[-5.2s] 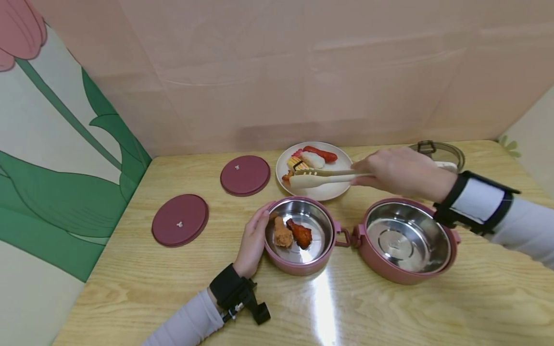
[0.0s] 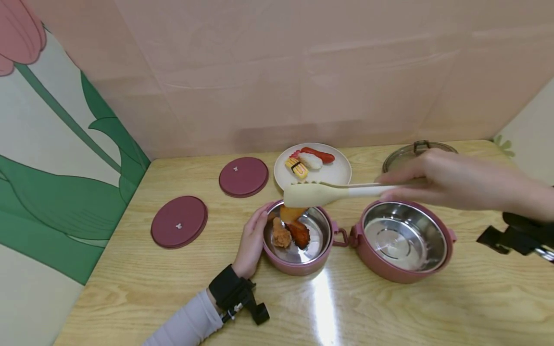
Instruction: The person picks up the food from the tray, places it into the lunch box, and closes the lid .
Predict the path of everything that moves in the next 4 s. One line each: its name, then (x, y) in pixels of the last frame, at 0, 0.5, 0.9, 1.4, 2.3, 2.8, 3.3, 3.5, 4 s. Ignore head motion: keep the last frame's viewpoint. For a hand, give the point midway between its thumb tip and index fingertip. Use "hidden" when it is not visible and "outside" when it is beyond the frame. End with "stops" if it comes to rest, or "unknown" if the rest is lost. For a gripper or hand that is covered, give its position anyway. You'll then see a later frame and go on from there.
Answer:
cream kitchen tongs: (355, 190) (346, 208) (346, 211) (344, 206) (339, 205) (337, 203) (337, 203) (341, 203) (351, 200)
golden chicken wing: (292, 213) (292, 234) (294, 238) (296, 233) (295, 233) (294, 232) (294, 231) stops
right hand: (396, 198) (387, 209) (384, 212) (377, 209) (367, 206) (365, 209) (364, 210) (370, 209) (381, 206)

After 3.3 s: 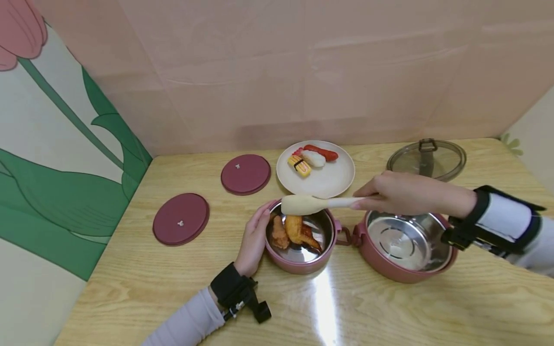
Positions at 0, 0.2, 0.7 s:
cream kitchen tongs: (340, 202) (345, 202) (355, 199)
right hand: (368, 209) (374, 208) (386, 205)

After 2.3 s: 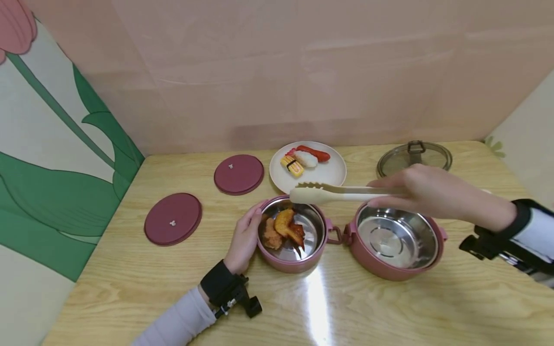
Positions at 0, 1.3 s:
cream kitchen tongs: (353, 193) (360, 183)
small pink steel lunch bowl: (292, 234) (270, 232)
left hand: (277, 204) (254, 206)
right hand: (385, 200) (389, 188)

